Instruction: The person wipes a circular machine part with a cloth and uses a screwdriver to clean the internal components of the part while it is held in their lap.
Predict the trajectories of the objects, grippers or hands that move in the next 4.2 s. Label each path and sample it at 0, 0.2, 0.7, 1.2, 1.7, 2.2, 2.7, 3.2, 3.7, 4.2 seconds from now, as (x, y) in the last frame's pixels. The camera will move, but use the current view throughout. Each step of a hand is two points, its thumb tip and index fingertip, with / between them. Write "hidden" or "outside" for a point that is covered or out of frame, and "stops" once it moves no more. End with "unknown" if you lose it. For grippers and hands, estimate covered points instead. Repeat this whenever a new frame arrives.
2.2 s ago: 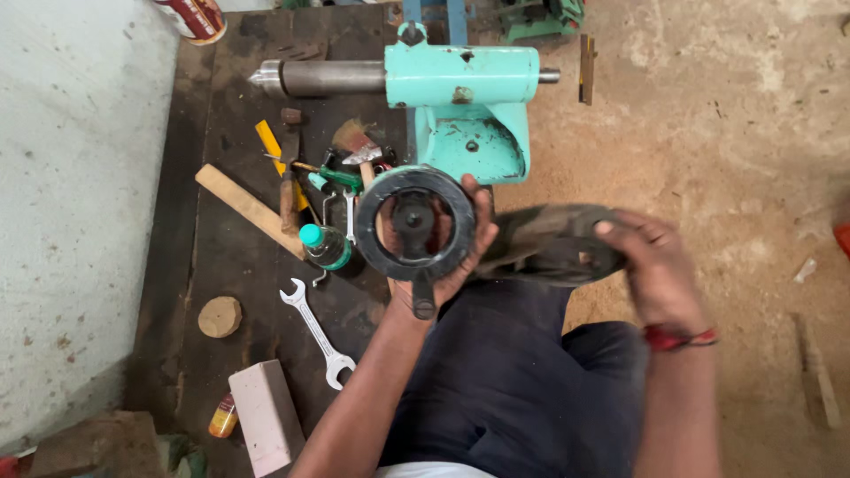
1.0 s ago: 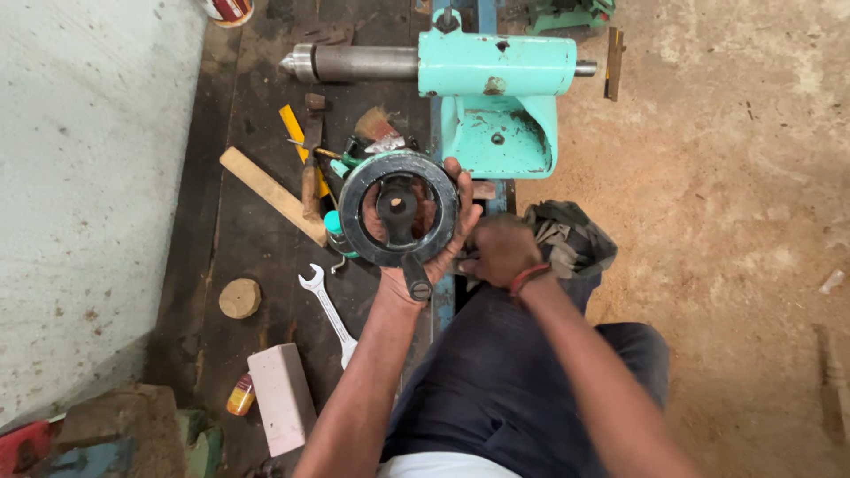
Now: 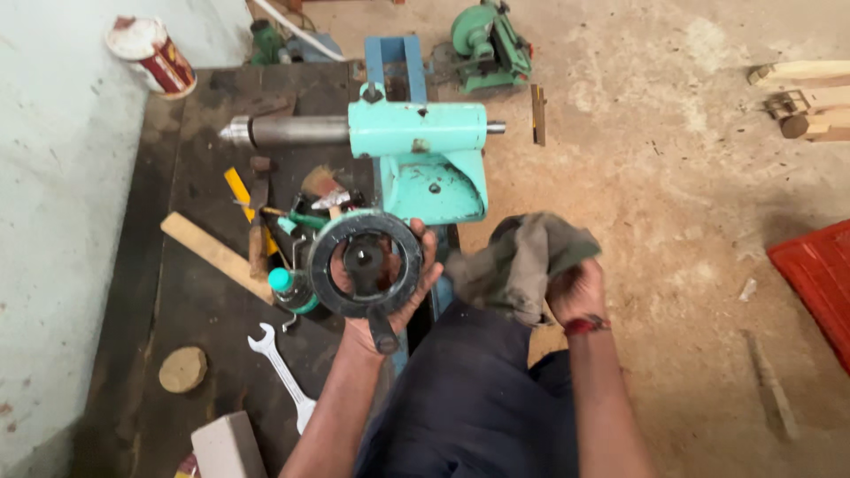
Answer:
black metal handwheel with crank handle: (365, 263) (373, 266) (392, 262) (396, 260) (397, 263) (427, 263) (449, 269) (478, 302) (480, 288) (475, 289)
green and grey striped cloth: (525, 263) (571, 264) (566, 268) (547, 288) (550, 298) (493, 297) (487, 322) (487, 375) (478, 361) (478, 351)
left hand: (340, 239)/(396, 220) (345, 246)/(397, 226) (364, 255)/(432, 224) (366, 248)/(426, 218) (367, 251)/(430, 223) (400, 229)/(463, 232) (439, 231)/(487, 243) (481, 276)/(517, 269) (469, 258)/(488, 271) (469, 256)/(490, 272)
right hand: (600, 244)/(569, 226) (627, 244)/(591, 223) (599, 244)/(552, 225) (609, 260)/(538, 231) (621, 281)/(582, 251) (485, 344)/(474, 328) (473, 339)/(458, 310) (516, 357)/(499, 333) (492, 322)/(497, 317) (507, 328)/(507, 327)

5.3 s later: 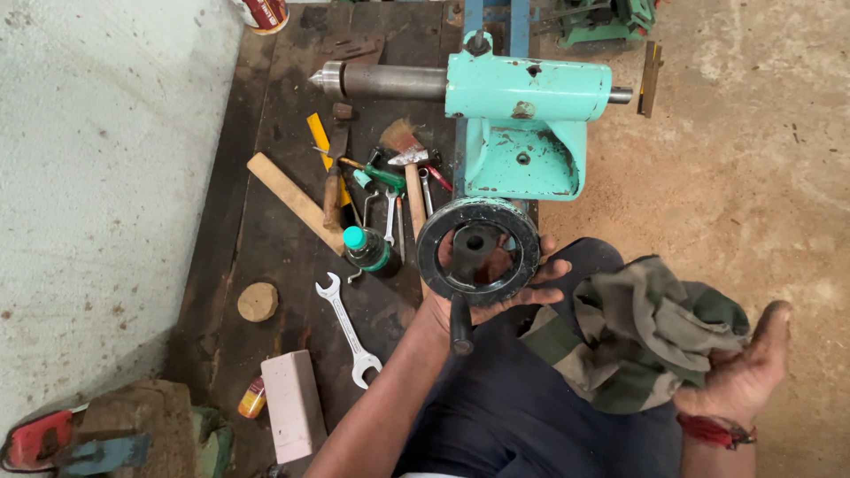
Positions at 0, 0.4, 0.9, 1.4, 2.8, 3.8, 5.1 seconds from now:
black metal handwheel with crank handle: (477, 251) (426, 239) (443, 231) (438, 243) (507, 232) (512, 256) (512, 256)
green and grey striped cloth: (637, 332) (651, 274) (477, 187) (462, 164) (440, 247) stops
green-handled screwdriver: (368, 170) (368, 170) (368, 170) (368, 170) (585, 279) (537, 245) (571, 241)
left hand: (446, 227)/(524, 229) (394, 213)/(471, 209) (427, 215)/(468, 216) (421, 210)/(465, 205) (487, 204)/(529, 219) (534, 185)/(544, 208) (545, 232)/(555, 226)
right hand: (775, 313)/(738, 301) (759, 231)/(734, 212) (513, 255)/(507, 248) (421, 201)/(418, 192) (588, 285)/(570, 284) (533, 239)/(520, 243) (586, 255)/(579, 240)

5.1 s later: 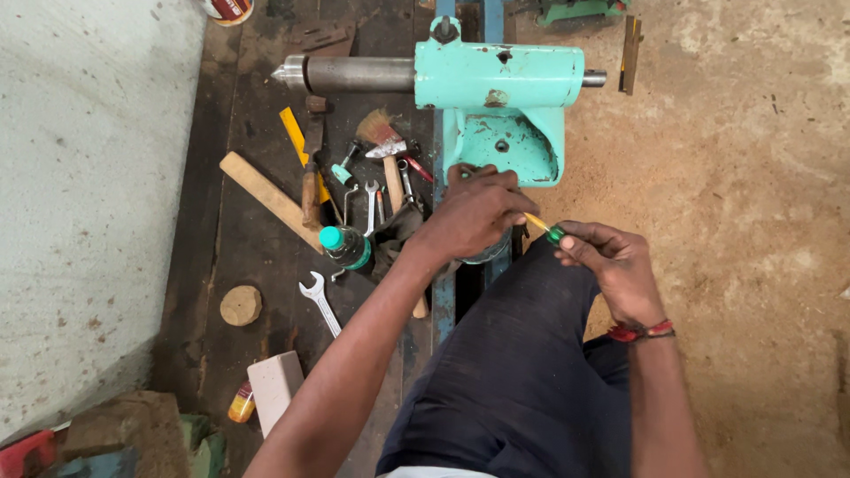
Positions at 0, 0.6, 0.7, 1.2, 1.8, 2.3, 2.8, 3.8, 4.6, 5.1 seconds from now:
black metal handwheel with crank handle: (489, 248) (489, 248) (489, 248) (479, 232) (509, 221) (554, 193) (522, 181) (556, 219) (556, 230) (549, 229)
green-handled screwdriver: (549, 231) (593, 240) (617, 242) (564, 245) (615, 249) (649, 212) (707, 257) (612, 285) (624, 294) (605, 305)
left hand: (522, 222)/(533, 215) (547, 229)/(558, 210) (519, 207)/(511, 169) (466, 236)/(443, 209) (491, 195)/(488, 169) (481, 160)/(547, 153) (489, 164)/(524, 147) (518, 192)/(549, 201) (537, 192)/(554, 198) (514, 195)/(544, 191)
right hand: (565, 244)/(558, 228) (577, 219)/(556, 212) (602, 220)/(573, 219) (551, 232)/(537, 225) (604, 215)/(585, 208) (631, 172)/(597, 155) (689, 212)/(664, 202) (586, 267)/(584, 244) (597, 263)/(606, 256) (583, 268)/(582, 265)

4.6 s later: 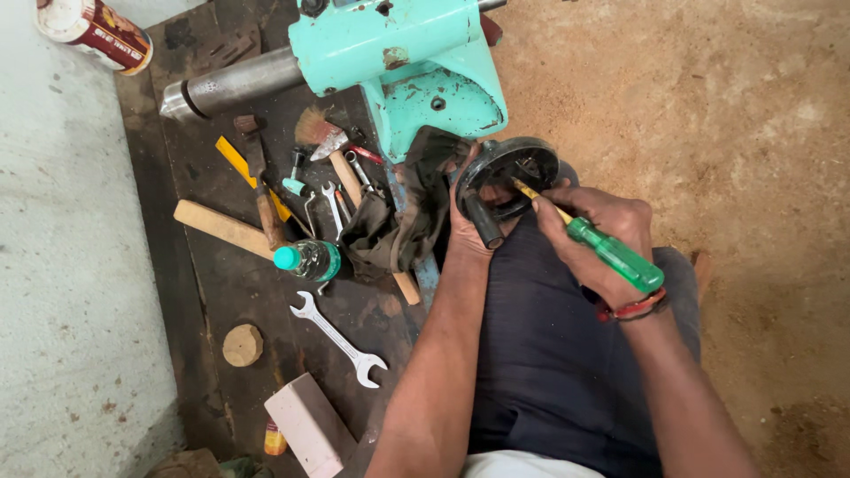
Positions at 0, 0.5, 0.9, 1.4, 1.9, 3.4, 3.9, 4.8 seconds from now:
green-handled screwdriver: (576, 227) (561, 244) (558, 256) (555, 262) (570, 244) (596, 254) (585, 246) (599, 249)
left hand: (473, 149)/(490, 149) (460, 158)/(487, 143) (465, 158)/(492, 138) (469, 184)/(484, 184) (464, 185)/(499, 173) (470, 164)/(508, 126) (474, 161)/(505, 127) (473, 157)/(505, 129)
right hand: (544, 203)/(552, 192) (531, 214)/(530, 210) (536, 227)/(540, 210) (535, 230)/(544, 216) (543, 209)/(531, 204) (562, 227)/(565, 199) (555, 212)/(542, 206) (562, 215)/(554, 202)

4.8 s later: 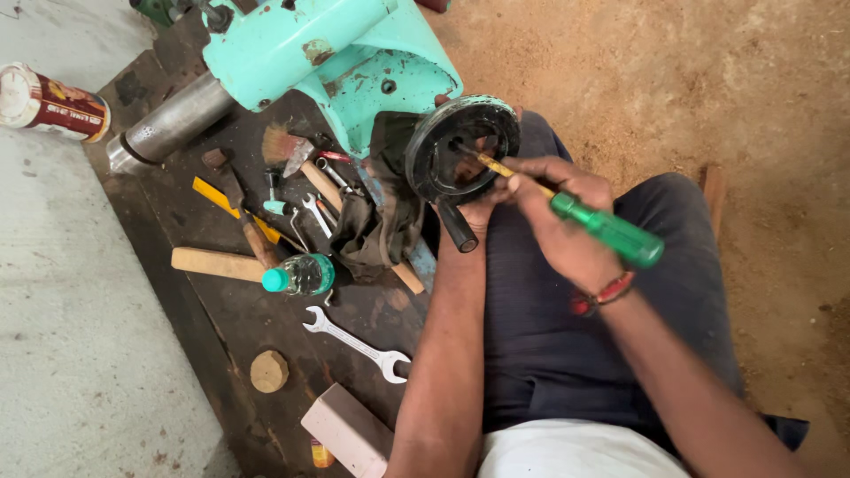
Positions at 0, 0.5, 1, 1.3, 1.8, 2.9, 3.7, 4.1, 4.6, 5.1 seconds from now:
black metal handwheel with crank handle: (462, 149) (453, 144) (442, 140) (461, 146) (507, 156) (499, 168) (486, 164) (479, 164) (468, 165) (464, 164)
green-handled screwdriver: (559, 202) (550, 207) (570, 193) (595, 169) (648, 109) (564, 226) (576, 198) (577, 203) (557, 210) (544, 208)
left hand: (423, 140)/(447, 103) (414, 142)/(441, 110) (413, 139)/(440, 115) (407, 134)/(444, 118) (467, 135)/(495, 126) (466, 131)/(489, 127) (449, 168)/(488, 139) (442, 173)/(493, 156) (430, 168)/(485, 155) (430, 161)/(471, 141)
right hand: (512, 178)/(505, 166) (521, 179)/(503, 176) (528, 178)/(526, 154) (547, 147)/(524, 137) (597, 89)/(561, 117) (511, 202)/(513, 180) (513, 179)/(511, 171) (513, 180)/(507, 170) (498, 187)/(494, 176) (490, 185)/(488, 169)

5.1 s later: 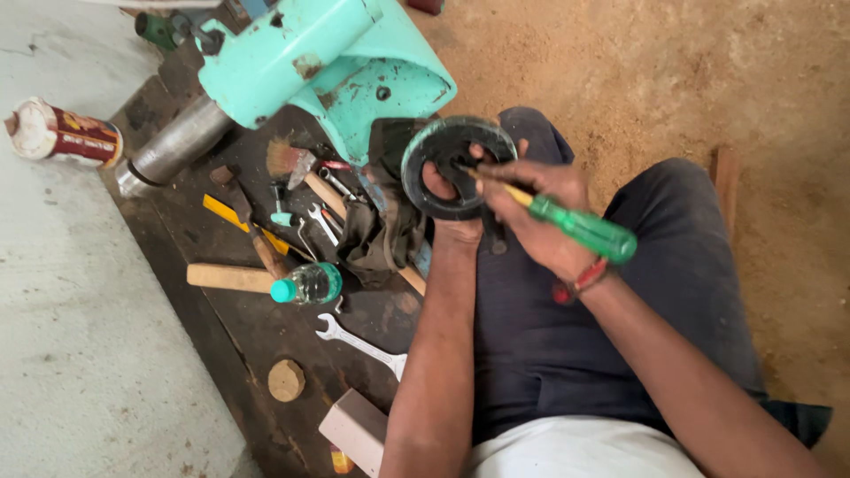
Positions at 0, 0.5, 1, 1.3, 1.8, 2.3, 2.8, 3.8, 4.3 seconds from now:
black metal handwheel with crank handle: (460, 167) (466, 163) (471, 159) (482, 158) (496, 160) (500, 153) (493, 155) (502, 156) (500, 158)
green-handled screwdriver: (539, 207) (534, 207) (533, 204) (568, 193) (571, 215) (593, 175) (612, 155) (604, 189) (611, 189)
left hand: (426, 167)/(466, 145) (429, 165)/(473, 144) (437, 155)/(476, 136) (455, 144)/(490, 147) (455, 137)/(497, 136) (469, 139)/(499, 135) (463, 143)/(500, 141) (467, 137)/(503, 135) (468, 136)/(503, 129)
right hand: (484, 187)/(482, 172) (482, 180)/(483, 163) (481, 178)/(480, 165) (509, 162)/(505, 157) (510, 192)/(510, 182) (528, 155)/(521, 149) (539, 139)/(534, 146) (533, 174)/(529, 173) (545, 169)/(540, 164)

